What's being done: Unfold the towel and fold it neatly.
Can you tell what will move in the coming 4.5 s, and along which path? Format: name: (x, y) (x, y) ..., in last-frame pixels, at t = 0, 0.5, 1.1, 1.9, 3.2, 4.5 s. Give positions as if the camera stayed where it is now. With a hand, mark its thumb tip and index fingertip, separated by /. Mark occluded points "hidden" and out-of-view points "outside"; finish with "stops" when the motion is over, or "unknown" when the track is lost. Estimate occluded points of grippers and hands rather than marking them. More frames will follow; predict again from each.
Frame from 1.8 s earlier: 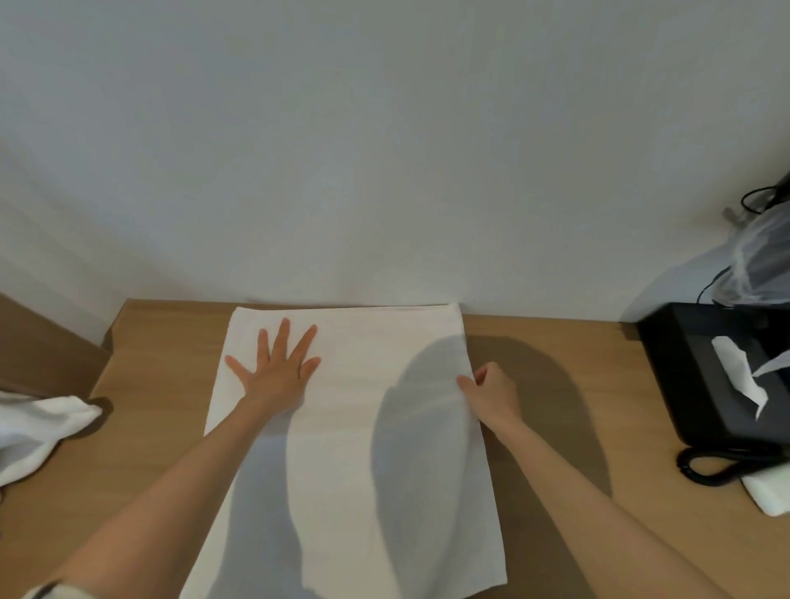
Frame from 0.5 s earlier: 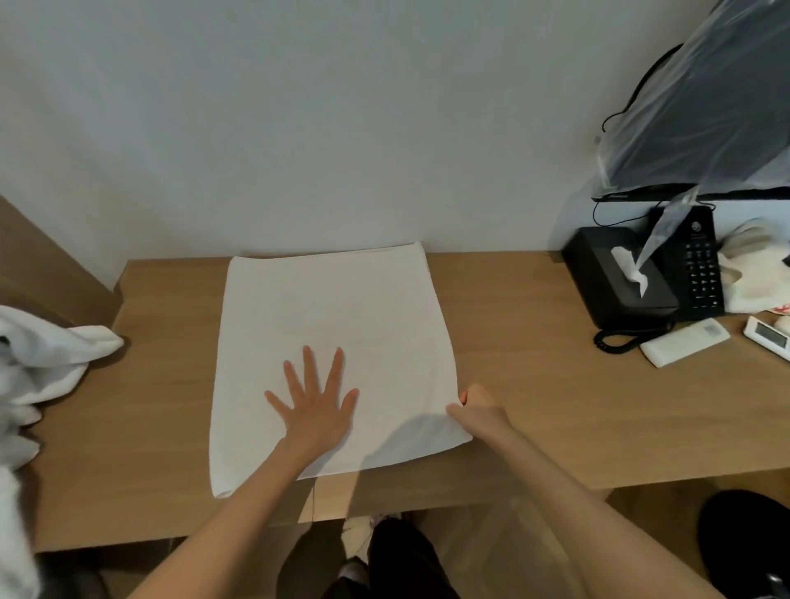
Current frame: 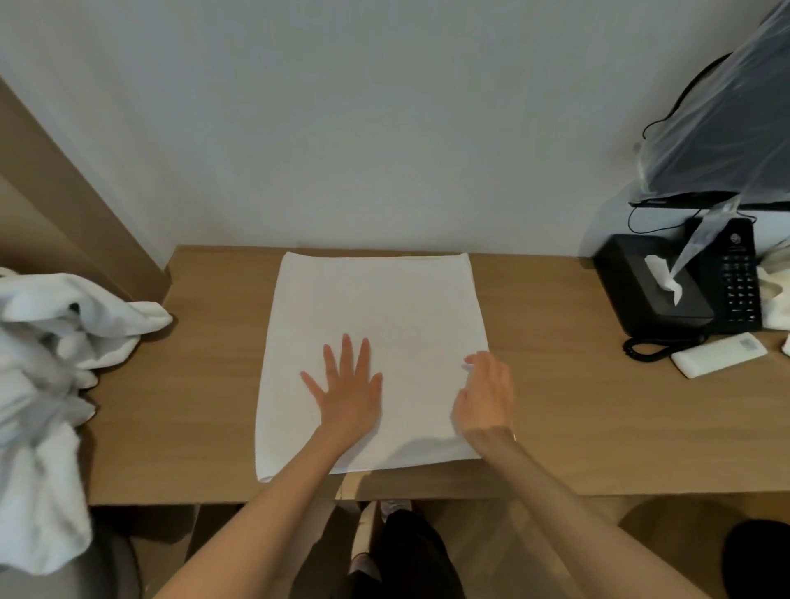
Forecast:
white towel: (380, 354) (379, 354) (385, 354) (383, 347) (382, 352) (371, 338)
left hand: (377, 371)/(362, 337) (336, 326)/(329, 300) (347, 283)/(341, 261) (346, 346)/(344, 320) (285, 345)/(274, 332) (159, 249)/(159, 283)
right hand: (474, 387)/(470, 353) (423, 326)/(423, 301) (401, 286)/(400, 263) (422, 339)/(423, 313) (471, 342)/(479, 321) (546, 260)/(535, 260)

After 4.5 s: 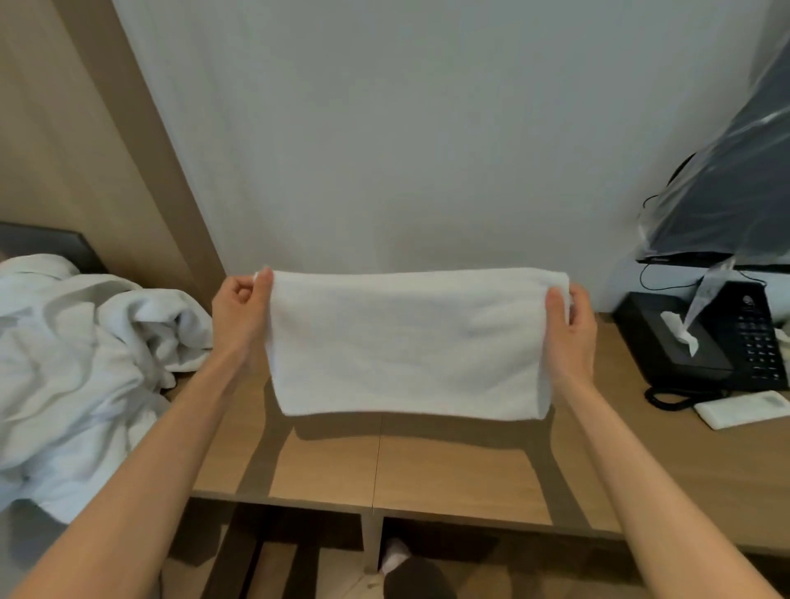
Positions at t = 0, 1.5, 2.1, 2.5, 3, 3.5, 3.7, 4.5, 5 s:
white towel: (413, 343) (416, 402) stops
left hand: (267, 267)/(262, 291) (321, 383)/(318, 388) (320, 387)/(317, 391) (324, 399)/(322, 405) (387, 387)/(393, 353) (395, 385)/(387, 354) (360, 382)/(349, 354) (383, 375)/(385, 352) (332, 394)/(306, 381)
right hand: (555, 290)/(547, 290) (490, 411)/(504, 403) (513, 397)/(515, 408) (509, 411)/(521, 404) (439, 381)/(432, 355) (439, 390)/(440, 361) (464, 391)/(464, 364) (461, 414)/(461, 386) (498, 394)/(514, 371)

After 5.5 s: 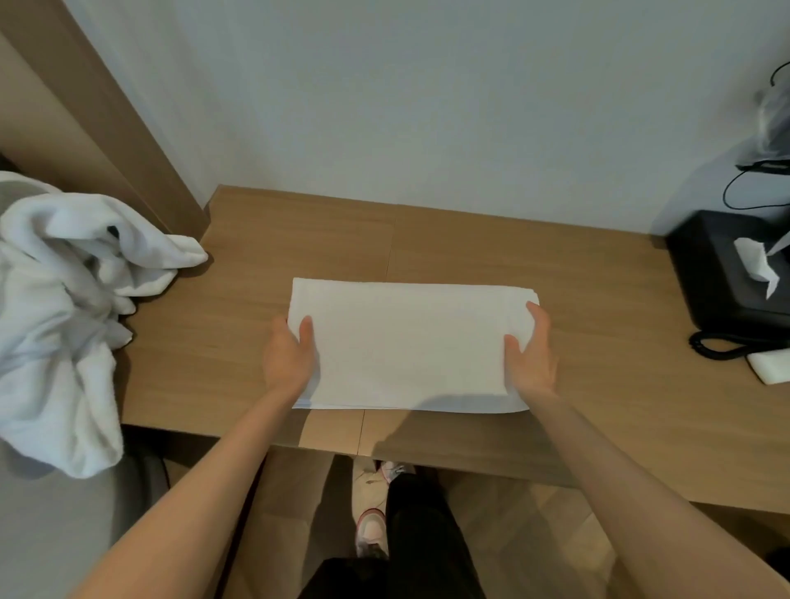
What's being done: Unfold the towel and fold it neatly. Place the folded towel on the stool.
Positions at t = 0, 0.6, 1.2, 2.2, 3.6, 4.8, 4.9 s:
white towel: (412, 346) (405, 372) outside outside outside outside outside
left hand: (306, 316)/(294, 322) (261, 339)/(253, 330) outside unknown
right hand: (515, 335)/(531, 305) (550, 346)/(553, 312) (576, 552)/(567, 497) outside outside outside outside

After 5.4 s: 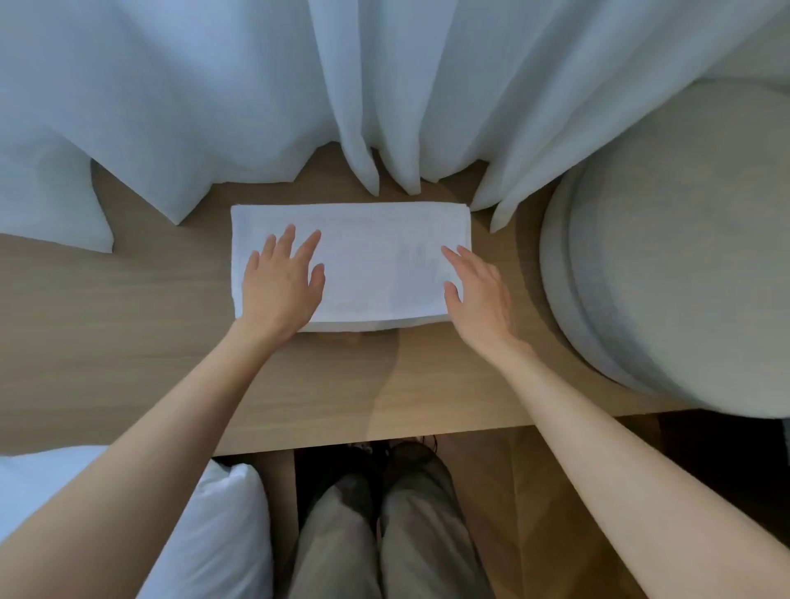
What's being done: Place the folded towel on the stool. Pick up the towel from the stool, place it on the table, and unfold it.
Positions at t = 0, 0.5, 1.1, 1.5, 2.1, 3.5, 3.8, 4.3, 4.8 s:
left hand: (318, 260)/(311, 225) outside unknown
right hand: (450, 280)/(447, 243) outside unknown

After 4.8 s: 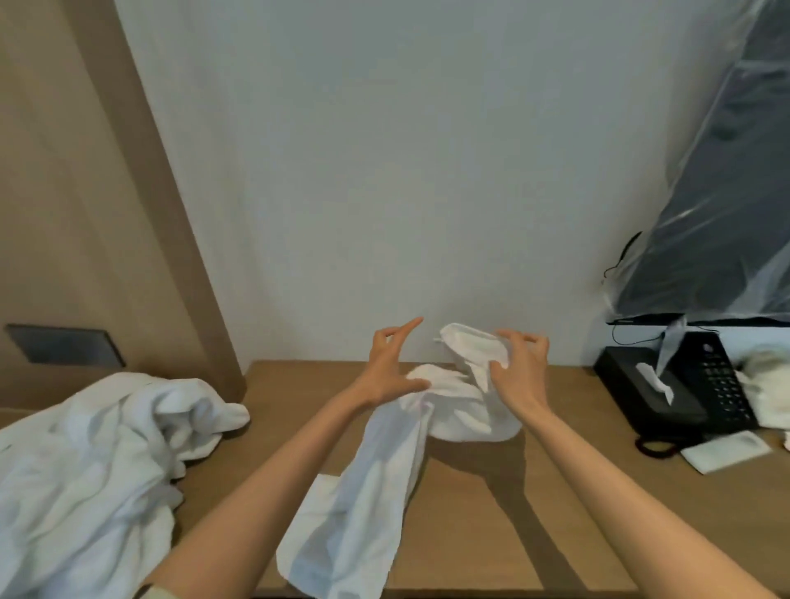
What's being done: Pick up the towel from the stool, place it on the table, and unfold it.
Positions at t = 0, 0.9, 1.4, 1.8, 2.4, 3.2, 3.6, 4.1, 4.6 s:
white towel with a small label: (401, 426) (419, 451) (403, 472) (380, 407) (385, 404) (397, 391) (383, 409) (384, 455) (389, 455)
left hand: (428, 384)/(421, 321) (320, 464)/(318, 460) (284, 455)/(280, 458) (268, 360)/(262, 371) (323, 375)/(316, 357) (356, 455)/(345, 432) (298, 472)/(301, 471) (253, 545)/(262, 523) (419, 503)/(426, 484)
right hand: (497, 362)/(497, 336) (415, 463)/(401, 462) (386, 442)/(385, 448) (385, 357)/(386, 360) (379, 386)/(374, 365) (410, 386)/(403, 379) (392, 425)/(400, 429) (417, 538)/(409, 517) (546, 517)/(530, 492)

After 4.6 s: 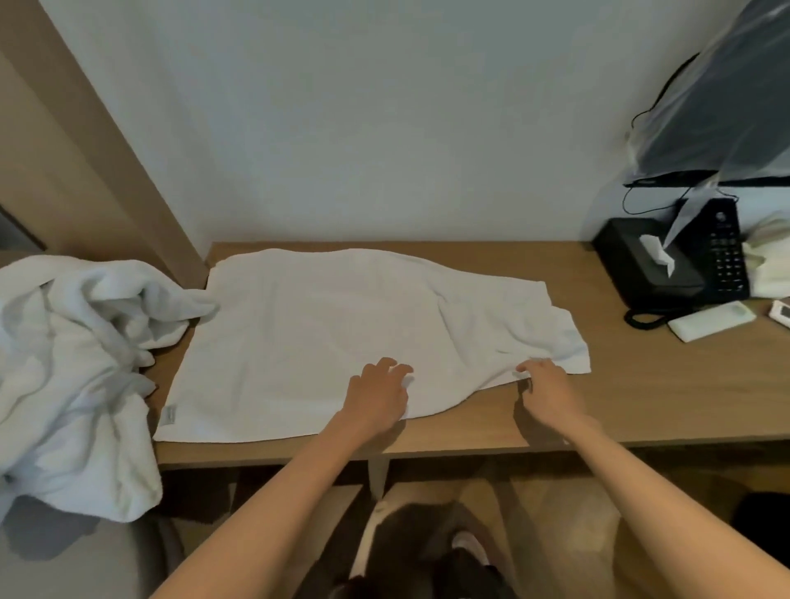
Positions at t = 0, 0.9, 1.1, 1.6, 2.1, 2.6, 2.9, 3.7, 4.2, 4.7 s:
white towel with a small label: (370, 336) (420, 340) (420, 338) (400, 342) (410, 326) (394, 342) (402, 338) (423, 337) (421, 340) (416, 346)
left hand: (403, 380)/(411, 362) (470, 386)/(449, 364) (481, 352)/(465, 323) (467, 304)/(460, 280) (460, 293)/(457, 274) (444, 282)/(436, 263) (469, 290)/(463, 268) (512, 377)/(492, 349) (445, 379)/(424, 350) (338, 364)/(329, 338)
right hand: (531, 387)/(516, 365) (562, 390)/(560, 392) (568, 335)/(559, 327) (545, 292)/(548, 292) (549, 267)/(574, 247) (517, 271)/(525, 253) (509, 286)/(513, 266) (548, 367)/(550, 337) (509, 366)/(498, 339) (382, 367)/(385, 336)

